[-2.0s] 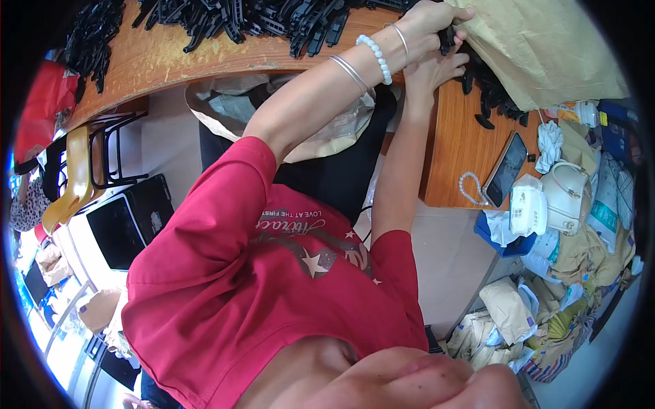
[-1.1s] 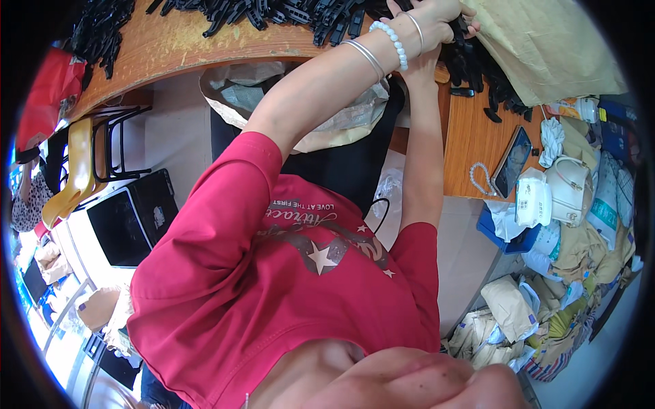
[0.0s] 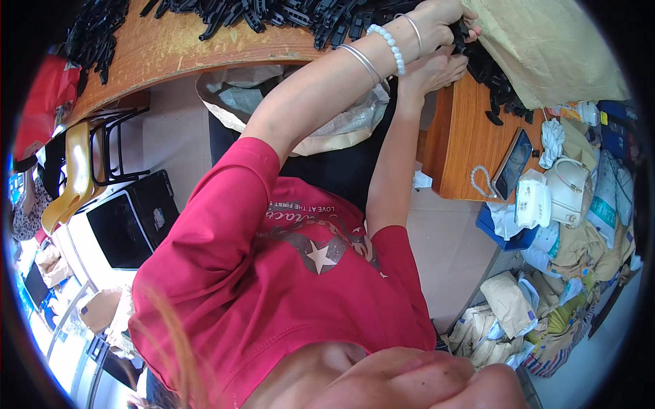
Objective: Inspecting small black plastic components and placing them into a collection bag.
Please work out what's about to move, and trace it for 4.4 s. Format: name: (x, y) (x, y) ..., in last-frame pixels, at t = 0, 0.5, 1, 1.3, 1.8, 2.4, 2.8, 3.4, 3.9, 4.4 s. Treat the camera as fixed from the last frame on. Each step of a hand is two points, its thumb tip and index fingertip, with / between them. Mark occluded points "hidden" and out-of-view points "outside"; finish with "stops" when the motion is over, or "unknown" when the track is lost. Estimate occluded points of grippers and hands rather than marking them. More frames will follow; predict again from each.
large tan sack: (545, 49) (542, 51) (523, 36) stops
long black plastic piece: hidden hidden hidden hidden hidden hidden hidden (380, 51) (359, 76) hidden
short black plastic piece: hidden hidden hidden hidden hidden hidden (499, 109) (385, 70) (374, 81) hidden
left hand: (472, 14)/(471, 16) (468, 14)/(472, 18) outside (387, 77)/(386, 62) (407, 83)/(396, 70) (401, 71)/(396, 65) (353, 4)/(349, 2) (375, 63)/(384, 45) (355, 95)/(365, 66) (312, 95)/(312, 88)
right hand: (415, 33)/(445, 42) (433, 34)/(456, 55) (462, 66)/(477, 64) (456, 78)/(479, 74) (463, 85)/(471, 80) (482, 81)/(493, 85) (491, 112)/(503, 109) (393, 73)/(399, 61) (372, 84)/(389, 66) (428, 120)/(415, 112)

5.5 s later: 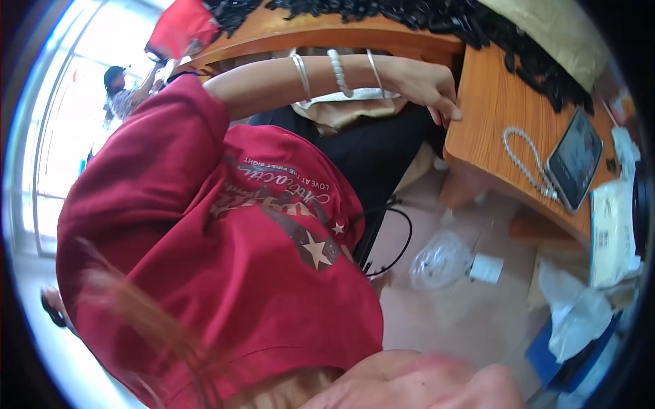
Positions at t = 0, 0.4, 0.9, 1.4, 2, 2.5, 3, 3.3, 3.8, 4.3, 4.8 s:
woven collection bag with tan outside: (346, 102) (346, 102) (346, 102) (346, 102) (346, 102) (346, 102) (349, 98) (339, 90) (292, 73) (282, 57) (282, 57)
long black plastic piece: hidden hidden hidden (366, 24) (361, 29) (359, 43) hidden hidden hidden hidden hidden
short black plastic piece: hidden hidden hidden (446, 138) (366, 45) (360, 47) hidden hidden hidden hidden hidden
long black plastic piece: hidden hidden hidden hidden hidden hidden hidden hidden hidden (387, 28) (358, 32)
short black plastic piece: hidden hidden hidden hidden hidden hidden hidden hidden hidden (407, 35) (352, 49)
left hand: (460, 118)/(444, 117) (459, 114)/(445, 116) (431, 95)/(429, 87) (367, 35)/(358, 33) (345, 36)/(360, 36) (346, 56)/(355, 36) (301, 111)/(316, 89) (300, 110)/(301, 103) (312, 72)/(334, 62) (388, 40)/(371, 37) (352, 31)/(356, 35)
right hand: (404, 254)/(401, 251) (404, 224)/(403, 223) (426, 261)/(433, 265) (430, 137)/(443, 131) (372, 48)/(371, 35) (364, 52)/(375, 33) (368, 133)/(373, 119) (423, 147)/(411, 127) (393, 95)/(400, 74) (409, 39)/(411, 26) (362, 53)/(365, 34)

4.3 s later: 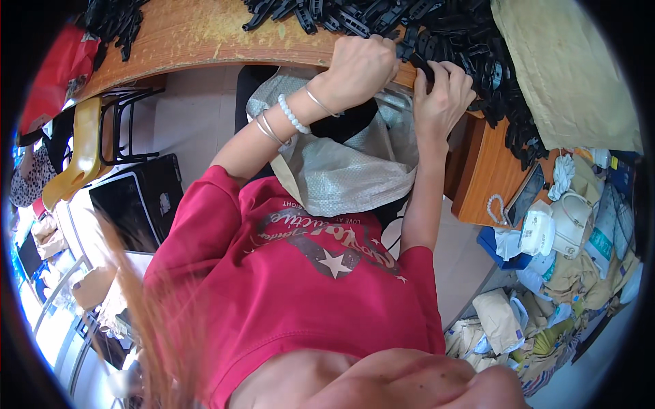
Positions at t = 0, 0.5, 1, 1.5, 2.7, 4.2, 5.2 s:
long black plastic piece: (401, 51) (394, 82) (392, 101) hidden hidden hidden hidden
short black plastic piece: (423, 67) (386, 103) (393, 110) hidden hidden hidden hidden
long black plastic piece: hidden (383, 44) (383, 44) (386, 43) (382, 65) hidden hidden
short black plastic piece: hidden hidden hidden (453, 56) (392, 76) hidden hidden
long black plastic piece: hidden hidden hidden hidden hidden (362, 33) (384, 80)
short black plastic piece: hidden hidden hidden hidden hidden (446, 59) (388, 94)
left hand: (400, 68)/(379, 57) (392, 83)/(384, 76) (381, 117)/(396, 89) (388, 79)/(374, 61) (385, 92)/(392, 72) (365, 32)/(376, 17) (384, 114)/(391, 74)
right hand: (422, 70)/(432, 61) (399, 112)/(407, 93) (399, 110)/(416, 89) (445, 57)/(460, 52) (399, 85)/(411, 65) (432, 65)/(452, 53) (403, 94)/(409, 86)

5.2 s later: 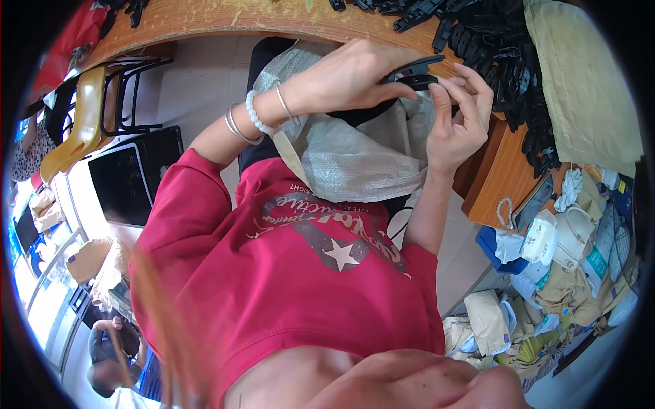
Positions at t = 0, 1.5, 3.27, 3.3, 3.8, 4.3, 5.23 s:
long black plastic piece: hidden (423, 9) (404, 79) (403, 79) hidden hidden hidden
short black plastic piece: hidden (463, 77) (410, 87) (408, 87) hidden hidden hidden
long black plastic piece: hidden hidden hidden hidden hidden (383, 45) (414, 75)
short black plastic piece: hidden hidden hidden hidden (439, 56) (437, 60) (414, 82)
left hand: (411, 101)/(422, 61) outside (410, 99)/(417, 71) (408, 95)/(414, 68) (442, 4)/outside (379, 44)/(384, 36) (403, 90)/(419, 65)
right hand: (431, 83)/(439, 75) (453, 72)/(470, 78) (445, 83)/(450, 69) (453, 77)/(458, 64) (441, 59)/(448, 55) (443, 68)/(449, 49) (421, 85)/(434, 63)

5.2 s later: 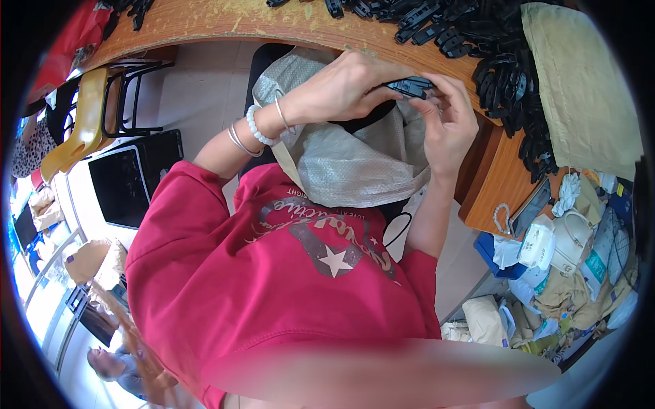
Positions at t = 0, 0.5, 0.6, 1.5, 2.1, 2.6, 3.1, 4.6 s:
long black plastic piece: (409, 83) (354, 43) (363, 47) hidden hidden hidden hidden hidden
short black plastic piece: (409, 90) (356, 49) hidden hidden hidden hidden hidden hidden
long black plastic piece: hidden hidden hidden (438, 47) (424, 54) (425, 77) hidden hidden
short black plastic piece: hidden (452, 46) (450, 48) (426, 70) (436, 72) (423, 84) hidden hidden
long black plastic piece: hidden hidden hidden hidden hidden hidden (405, 32) (395, 62)
short black plastic piece: hidden hidden hidden hidden hidden (445, 47) (437, 52) (409, 71)
left hand: (398, 98)/(414, 73) (375, 7)/(368, 26) (412, 11)/(394, 24) (420, 52)/(429, 46) (429, 72)/(435, 50) (409, 88)/(423, 71) (401, 26)/(400, 13) (410, 77)/(402, 57)
right hand: (416, 92)/(429, 71) (443, 60)/(455, 49) (433, 58)/(456, 55) (438, 78)/(445, 61) (435, 80)/(443, 65) (419, 90)/(439, 68) (441, 58)/(446, 45) (447, 56)/(450, 41)

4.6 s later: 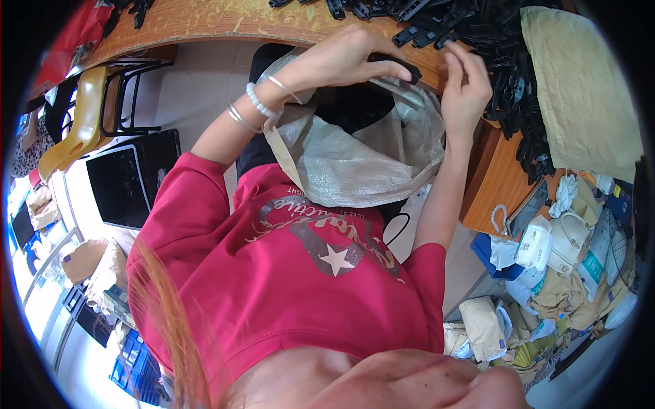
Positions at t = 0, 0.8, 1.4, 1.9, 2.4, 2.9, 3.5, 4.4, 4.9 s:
long black plastic piece: hidden (423, 45) (418, 64) hidden hidden hidden hidden hidden hidden
short black plastic piece: hidden (416, 59) (421, 71) hidden hidden hidden hidden hidden hidden
long black plastic piece: hidden hidden hidden hidden (416, 30) (422, 54) (428, 73) (389, 76) hidden
short black plastic piece: hidden hidden hidden hidden hidden (461, 76) (422, 85) (386, 83) hidden
flat black plastic piece: hidden hidden hidden (421, 41) (439, 46) (439, 46) (439, 46) (439, 46) (443, 73)
left hand: (409, 78)/(401, 58) (416, 38)/(420, 40) (413, 77)/(425, 52) (421, 35)/(414, 20) (413, 31)/(414, 22) (417, 62)/(428, 49) (428, 76)/(430, 77) (423, 64)/(408, 65) (434, 54)/(434, 45)
right hand: (446, 57)/(448, 42) (427, 70)/(433, 54) (425, 77)/(438, 57) (434, 47)/(437, 35) (481, 54)/(485, 46) (459, 83)/(459, 60) (434, 95)/(437, 77) (470, 53)/(473, 47) (510, 70)/(522, 67)

